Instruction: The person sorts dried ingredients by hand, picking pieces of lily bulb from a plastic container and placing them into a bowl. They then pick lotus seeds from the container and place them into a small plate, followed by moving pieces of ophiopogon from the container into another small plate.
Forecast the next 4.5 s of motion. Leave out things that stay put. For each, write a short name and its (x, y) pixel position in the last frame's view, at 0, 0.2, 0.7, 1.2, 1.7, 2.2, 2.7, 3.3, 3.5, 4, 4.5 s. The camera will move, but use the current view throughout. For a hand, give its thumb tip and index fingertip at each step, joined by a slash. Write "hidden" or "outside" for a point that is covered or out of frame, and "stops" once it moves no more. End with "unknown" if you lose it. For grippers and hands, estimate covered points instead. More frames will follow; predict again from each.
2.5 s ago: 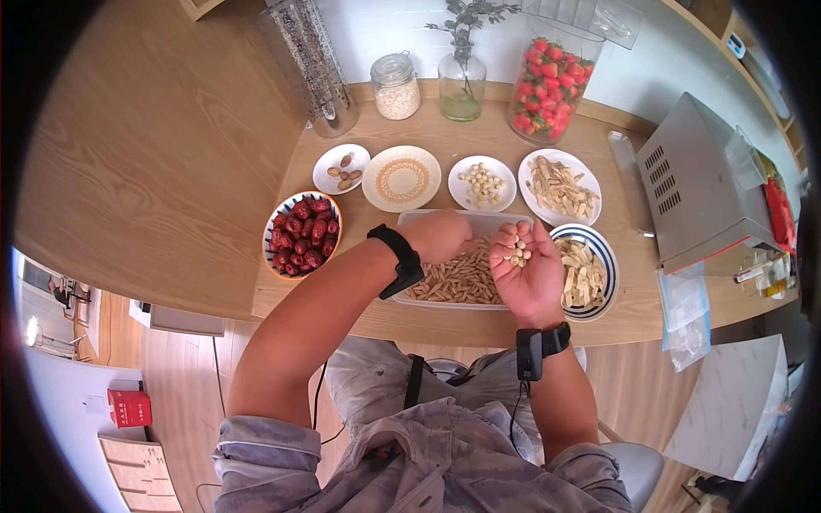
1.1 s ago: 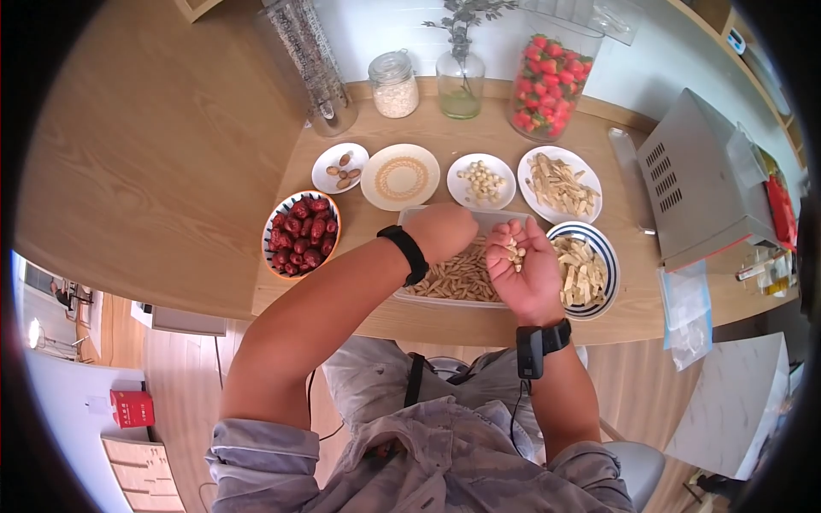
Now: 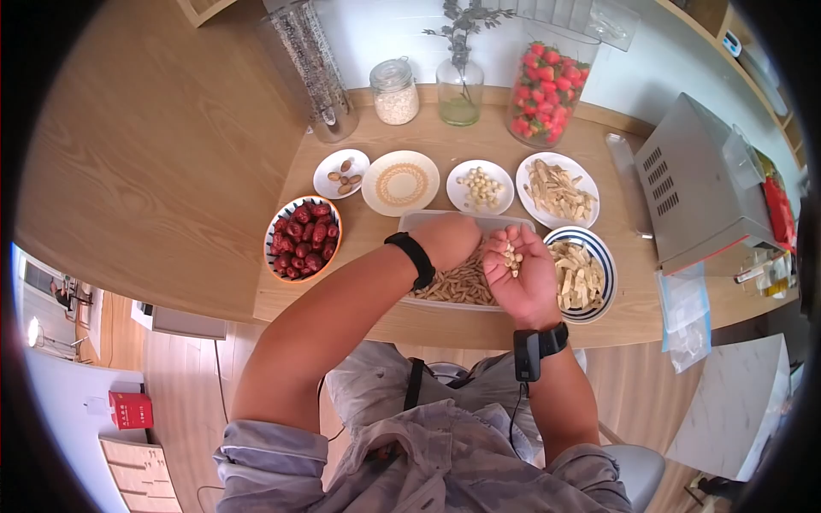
handful of lotus seeds: (512, 259) (509, 258) (503, 258) (505, 258) (495, 261) (516, 198) (483, 182) (471, 183) hidden hidden hidden
left hand: (462, 248)/(457, 250) (454, 244)/(456, 240) (472, 220)/(470, 212) (428, 244)/(426, 245) (494, 247)/(493, 236) (392, 247)/(389, 246) (390, 257)/(391, 260) stops
right hand: (525, 226)/(517, 232) (522, 228)/(512, 232) (512, 229)/(501, 231) (514, 227)/(507, 234) (508, 228)/(495, 229) (507, 174)/(502, 182) (481, 184)/(483, 183) (468, 190)/(465, 183) (465, 189)/(462, 183) (430, 236)/(423, 229) (424, 255)/(410, 241)

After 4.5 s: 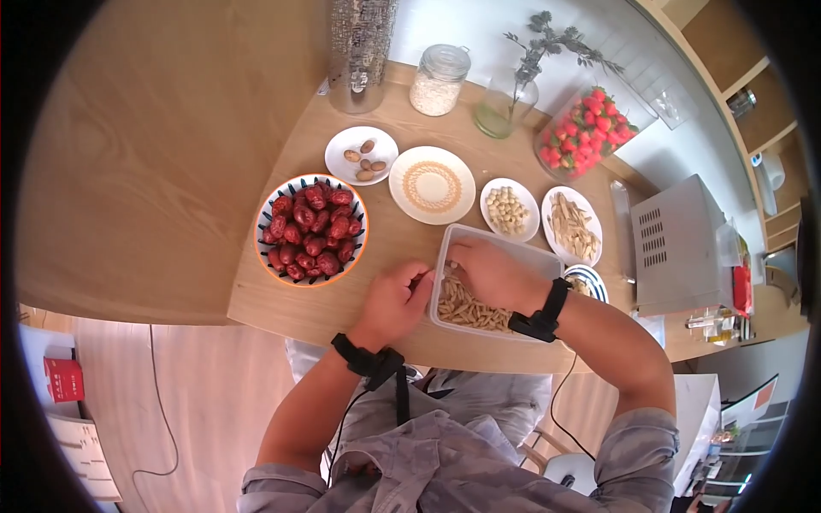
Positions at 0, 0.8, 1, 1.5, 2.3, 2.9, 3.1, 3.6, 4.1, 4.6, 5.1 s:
right hand: (462, 274)/(446, 256) (453, 268)/(451, 260) (457, 274)/(459, 262) (446, 270)/(450, 259) (519, 217)/(524, 211) (443, 293)/(448, 284) (442, 293)/(448, 284) (453, 294)/(457, 283) (521, 218)/(526, 215) (456, 296)/(456, 290) (441, 293)/(448, 289)

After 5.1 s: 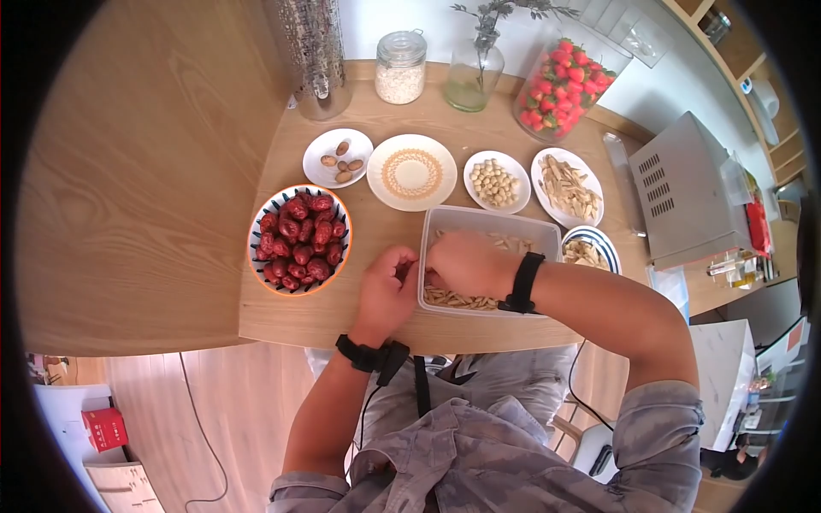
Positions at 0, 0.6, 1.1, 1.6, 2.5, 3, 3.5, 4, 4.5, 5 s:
handful of tan ophiopogon pieces: hidden hidden hidden hidden hidden hidden hidden (455, 285) (449, 190) (410, 173)
left hand: (415, 263)/(416, 261) (415, 264)/(414, 260) (413, 261)/(411, 255) (408, 262)/(409, 267) (409, 278)/(408, 284) (424, 286)/(420, 288) (421, 284)/(417, 283) (421, 285)/(416, 288) (422, 288)/(416, 291) (424, 286)/(409, 296)
right hand: (436, 279)/(443, 273) (457, 258)/(457, 251) (614, 267)/(612, 270) (590, 279)/(593, 273) (564, 302)/(582, 267) (530, 302)/(536, 276) (423, 314)/(421, 272) (450, 284)/(449, 280) (435, 169)/(432, 174) (407, 160)/(409, 162)

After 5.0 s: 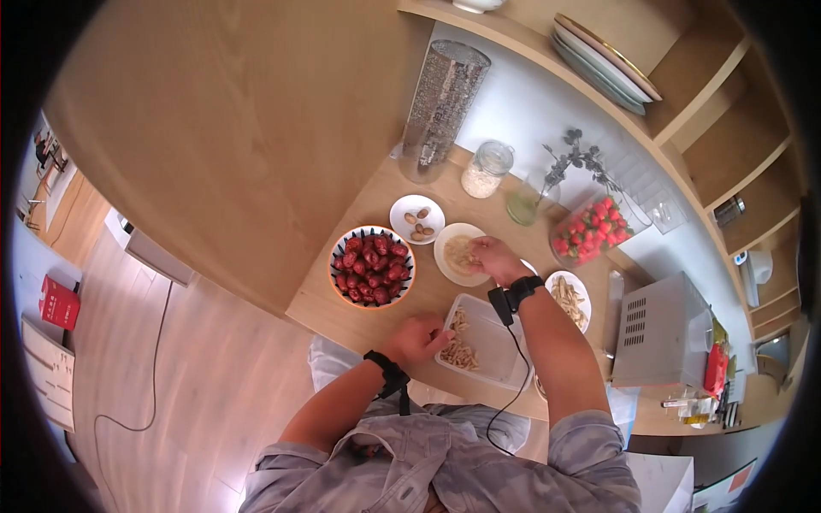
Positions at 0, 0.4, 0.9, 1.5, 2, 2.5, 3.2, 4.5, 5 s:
handful of tan ophiopogon pieces: hidden hidden hidden (462, 335) (490, 295) (480, 255) hidden hidden hidden
handful of tan ophiopogon pieces: hidden hidden hidden hidden hidden hidden hidden (487, 313) (472, 255)
right hand: (468, 246)/(467, 246) (496, 265)/(489, 265) (454, 349)/(464, 319) (456, 338)/(457, 339) (491, 284)/(483, 286) (482, 238)/(476, 240) (462, 351)/(466, 323) (487, 301)/(480, 302) (471, 245)/(468, 247)

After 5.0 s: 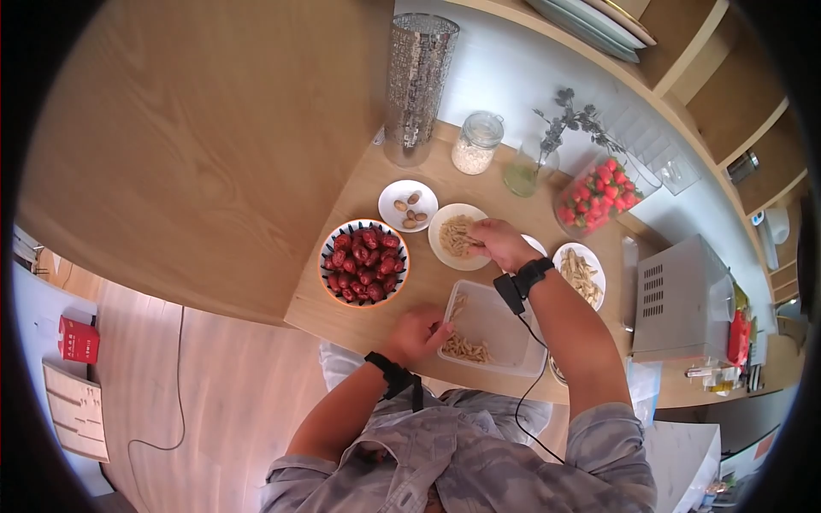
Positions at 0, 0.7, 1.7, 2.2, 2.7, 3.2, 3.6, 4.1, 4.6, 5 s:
clear rectangular plastic container: (494, 327) (494, 330) (497, 330) (494, 331) (492, 331) (493, 331) (494, 346) (490, 331) (498, 316) (497, 320)
handful of tan ophiopogon pieces: hidden hidden (456, 335) (491, 330) (479, 237) hidden hidden hidden hidden hidden
left hand: (452, 327)/(442, 329) (452, 327)/(441, 329) (448, 327)/(441, 326) (447, 327)/(437, 329) (449, 328)/(436, 331) (447, 333)/(437, 334) (450, 345)/(440, 340) (443, 333)/(436, 333) (437, 326)/(431, 323) (440, 323)/(428, 328)
right hand: (467, 227)/(465, 229) (484, 306)/(484, 311) (446, 344)/(445, 334) (480, 314)/(476, 319) (477, 220)/(472, 222) (473, 236)/(470, 240) (477, 293)/(476, 290) (479, 250)/(488, 264) (469, 329)/(470, 321) (487, 332)/(492, 320)

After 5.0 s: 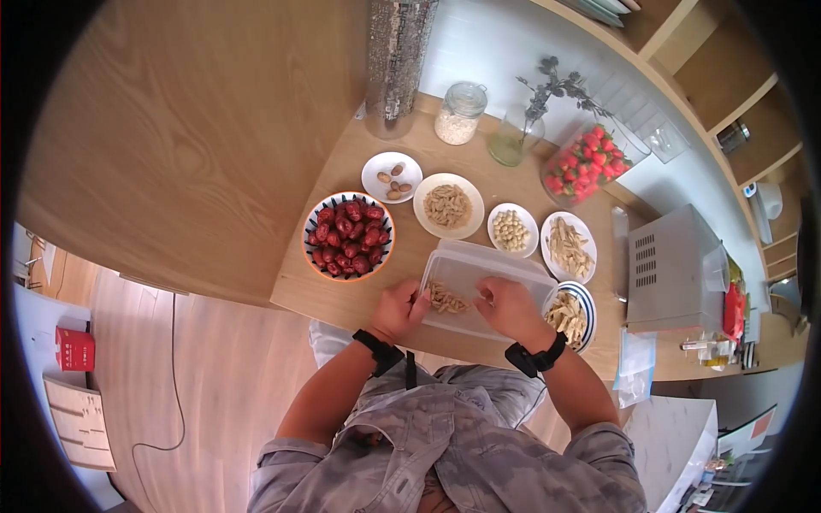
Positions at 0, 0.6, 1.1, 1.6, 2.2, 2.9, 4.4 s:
handful of tan ophiopogon pieces: (445, 300) (454, 303) (462, 305) (477, 233) (450, 204) hidden hidden
right hand: (478, 301)/(482, 289) (423, 307)/(426, 291) (448, 291)/(445, 295) (472, 217)/(462, 223) (471, 174)/(464, 187) (427, 313)/(429, 306) (459, 193)/(456, 197)

